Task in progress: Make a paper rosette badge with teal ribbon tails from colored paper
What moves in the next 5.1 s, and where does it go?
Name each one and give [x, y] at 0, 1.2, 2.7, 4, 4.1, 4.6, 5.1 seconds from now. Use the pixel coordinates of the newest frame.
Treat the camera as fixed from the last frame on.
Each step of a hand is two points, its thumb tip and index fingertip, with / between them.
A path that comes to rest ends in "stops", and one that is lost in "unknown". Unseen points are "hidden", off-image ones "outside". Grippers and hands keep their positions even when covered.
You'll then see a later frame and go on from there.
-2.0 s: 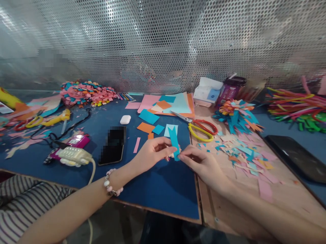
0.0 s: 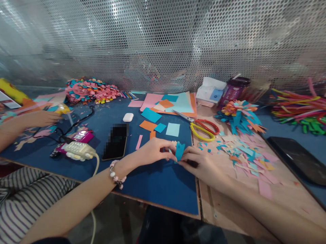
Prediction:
teal paper ribbon strips: [179, 151] [178, 154] [178, 155] [177, 167] [178, 167] [178, 175] [177, 180]
left hand: [177, 159]/[177, 157] [179, 162]/[183, 158] [179, 165]/[186, 161] [177, 174]/[184, 169] [177, 174]/[185, 170] [175, 183]/[184, 181] [175, 186]/[186, 184]
right hand: [180, 161]/[179, 164] [178, 163]/[179, 165] [177, 163]/[179, 166] [186, 167]/[181, 161] [187, 169]/[182, 162] [186, 180]/[183, 170] [189, 184]/[183, 173]

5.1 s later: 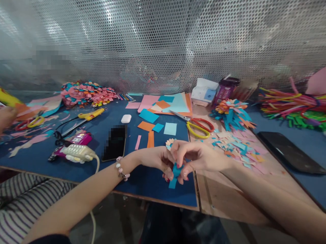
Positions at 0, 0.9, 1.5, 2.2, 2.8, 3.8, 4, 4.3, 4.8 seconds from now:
teal paper ribbon strips: [175, 174] [175, 172] [175, 170] [183, 150] [179, 140] [178, 148] stops
left hand: [174, 180]/[184, 178] [174, 177]/[182, 176] [174, 175]/[179, 171] [180, 159]/[178, 164] [176, 149]/[176, 153] [176, 154]/[175, 154] stops
right hand: [186, 176]/[181, 167] [186, 169]/[181, 160] [175, 167]/[183, 167] [186, 143]/[194, 146] [180, 152]/[180, 154] [180, 155]/[181, 159] stops

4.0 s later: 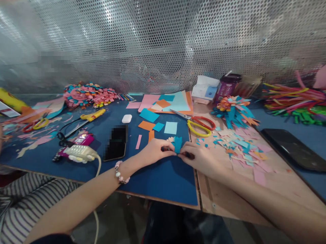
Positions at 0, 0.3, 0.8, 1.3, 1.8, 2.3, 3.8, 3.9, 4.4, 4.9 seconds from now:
right hand: [181, 154]/[182, 158] [180, 155]/[181, 159] [181, 155]/[181, 158] [181, 154]/[182, 158] [180, 153]/[184, 152] [181, 155]/[187, 156] [179, 142]/[173, 142] [180, 142]/[173, 142] [180, 143]/[174, 144] [179, 140]/[174, 141]

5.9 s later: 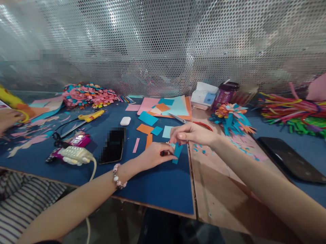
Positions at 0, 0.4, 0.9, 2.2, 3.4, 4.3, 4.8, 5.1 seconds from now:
teal paper ribbon strips: [177, 152] [176, 151] [176, 146] [169, 141] [168, 136] stops
left hand: [178, 160]/[174, 159] [177, 157]/[174, 157] [175, 155]/[177, 154] [174, 144]/[177, 150] [170, 141]/[171, 149] [171, 145]/[172, 153] [171, 144]/[172, 152] [171, 142]/[171, 151]
right hand: [178, 138]/[172, 144] [179, 152]/[179, 146] [177, 143]/[183, 143] [170, 139]/[176, 141] [171, 133]/[172, 131] [177, 132]/[175, 129] [176, 131]/[176, 130] [176, 127]/[174, 127]

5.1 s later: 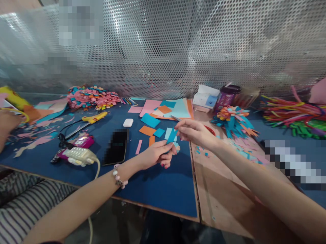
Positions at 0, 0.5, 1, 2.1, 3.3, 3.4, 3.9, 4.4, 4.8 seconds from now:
teal paper ribbon strips: [172, 137] [172, 138] [172, 139] [179, 146] [173, 143] [173, 142] [174, 145] [176, 141] [184, 151]
left hand: [174, 144]/[175, 153] [173, 144]/[175, 153] [174, 145]/[175, 154] [178, 155]/[177, 165] [176, 148]/[176, 156] [176, 148]/[177, 157] [176, 149]/[180, 158] [178, 150]/[186, 158] [180, 159]/[180, 155]
right hand: [179, 130]/[177, 129] [175, 132]/[176, 132] [175, 134]/[178, 138] [181, 137]/[179, 139] [175, 137]/[180, 147] [173, 139]/[179, 148] [174, 139]/[185, 146] [173, 143]/[179, 156] [182, 154]/[187, 167]

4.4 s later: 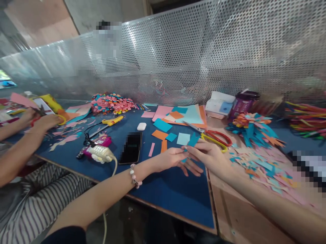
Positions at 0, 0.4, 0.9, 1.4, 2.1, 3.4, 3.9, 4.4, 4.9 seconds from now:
teal paper ribbon strips: [191, 144] [199, 155] [194, 150] [193, 152] [191, 156] stops
left hand: [193, 153]/[200, 163] [194, 163]/[193, 159] [191, 160]/[188, 160] [191, 162]/[188, 161] [190, 158]/[187, 159] [191, 161]/[188, 160] stops
right hand: [188, 146]/[193, 159] [196, 157]/[202, 171] [193, 162]/[193, 162] [193, 164]/[193, 169] [193, 167]/[195, 168] stops

